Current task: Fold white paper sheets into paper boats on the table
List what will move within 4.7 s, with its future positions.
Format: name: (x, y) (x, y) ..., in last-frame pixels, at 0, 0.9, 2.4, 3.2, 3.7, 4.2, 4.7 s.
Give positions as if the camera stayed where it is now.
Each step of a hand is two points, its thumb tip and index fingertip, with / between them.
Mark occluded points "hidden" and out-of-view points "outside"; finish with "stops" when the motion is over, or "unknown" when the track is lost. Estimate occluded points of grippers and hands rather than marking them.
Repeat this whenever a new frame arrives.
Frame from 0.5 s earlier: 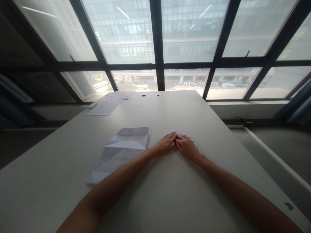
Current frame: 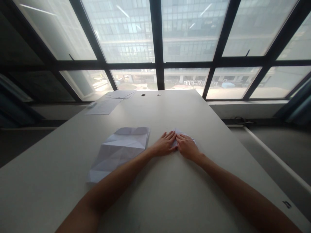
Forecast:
left hand: (178, 147)/(179, 135) (178, 143)/(180, 137) (177, 143)/(179, 133) (176, 144)/(178, 135) (177, 144)/(178, 134) (176, 145)/(178, 135) (174, 140)/(174, 138)
right hand: (178, 143)/(174, 137) (178, 143)/(173, 138) (177, 142)/(176, 134) (192, 135)/(192, 128) (177, 143)/(176, 134) (180, 145)/(178, 134) (182, 139)/(179, 137)

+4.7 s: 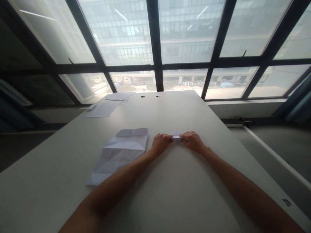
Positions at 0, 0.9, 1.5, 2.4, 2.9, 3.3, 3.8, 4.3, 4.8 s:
folded white paper: (176, 137) (176, 134) (175, 134) (174, 133) (177, 134) (177, 134) (176, 134) (177, 133) (176, 128)
left hand: (174, 140)/(173, 139) (176, 144)/(176, 135) (176, 145)/(177, 135) (173, 142)/(170, 133) (170, 138)/(169, 133) (171, 140)/(171, 134) (170, 140)/(169, 132) (172, 136)/(170, 135) (170, 132)/(167, 132)
right hand: (181, 140)/(179, 137) (190, 137)/(185, 133) (174, 145)/(177, 135) (173, 145)/(175, 136) (182, 138)/(181, 137) (182, 137)/(183, 133) (184, 138)/(181, 131) (184, 134)/(185, 127) (181, 133)/(182, 130)

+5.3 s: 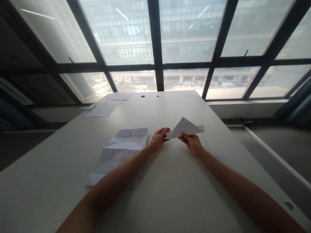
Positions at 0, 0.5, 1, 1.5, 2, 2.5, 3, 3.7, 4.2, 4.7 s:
left hand: (167, 129)/(170, 130) (172, 133)/(169, 134) (171, 132)/(172, 134) (175, 135)/(175, 138) (174, 136)/(173, 138) (171, 132)/(169, 131) (173, 134)/(174, 137) (173, 133)/(173, 136) (172, 133)/(171, 136) (171, 132)/(170, 135)
right hand: (182, 133)/(182, 134) (182, 133)/(183, 135) (183, 132)/(185, 134) (182, 133)/(184, 135) (182, 133)/(182, 134) (182, 133)/(183, 133) (181, 134)/(182, 132) (190, 128)/(187, 131) (194, 128)/(193, 127) (194, 130)/(195, 129)

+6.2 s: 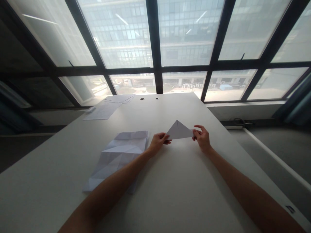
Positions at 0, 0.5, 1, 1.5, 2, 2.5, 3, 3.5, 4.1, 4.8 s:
folded white paper: (179, 131) (177, 129) (179, 131) (177, 138) (177, 139) (176, 141) (178, 141) (176, 141) stops
left hand: (170, 134)/(170, 138) (168, 133)/(169, 137) (170, 135)/(169, 140) (168, 141)/(170, 133) (169, 144)/(176, 141) (175, 147)/(177, 138) unknown
right hand: (193, 129)/(195, 127) (190, 131)/(189, 134) (192, 130)/(191, 130) (191, 136)/(190, 137) (182, 142)/(179, 137) (175, 147)/(176, 138) (189, 139)/(191, 132) (178, 144)/(175, 135) (181, 142)/(183, 134) (174, 148)/(171, 139)

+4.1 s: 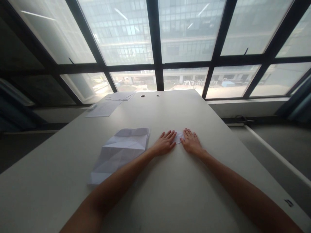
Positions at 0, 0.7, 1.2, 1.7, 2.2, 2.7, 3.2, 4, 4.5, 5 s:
left hand: (176, 143)/(177, 134) (175, 141)/(174, 132) (175, 142)/(178, 135) (176, 142)/(179, 136) (176, 144)/(180, 137) (175, 141)/(177, 133) (177, 143)/(174, 132) (174, 137)/(174, 132) (172, 137)/(174, 131) (170, 131)/(172, 127)
right hand: (182, 138)/(184, 131) (175, 144)/(172, 136) (180, 140)/(180, 132) (193, 137)/(191, 127) (179, 142)/(174, 134) (182, 139)/(180, 132) (187, 139)/(185, 130) (180, 138)/(182, 134) (185, 132)/(186, 126) (182, 135)/(179, 128)

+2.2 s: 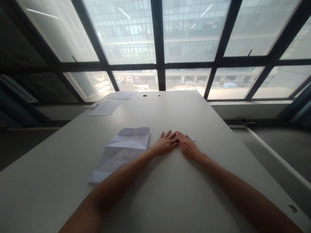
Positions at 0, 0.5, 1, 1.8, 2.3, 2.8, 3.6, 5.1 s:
left hand: (178, 144)/(181, 138) (177, 142)/(178, 134) (178, 144)/(176, 133) (175, 138)/(175, 132) (173, 137)/(176, 131) (172, 131)/(174, 128) (172, 134)/(174, 132) unknown
right hand: (180, 143)/(175, 134) (183, 140)/(181, 133) (188, 139)/(186, 131) (182, 138)/(183, 134) (187, 133)/(187, 127) (184, 136)/(181, 128) (185, 141)/(176, 131) (182, 135)/(181, 134)

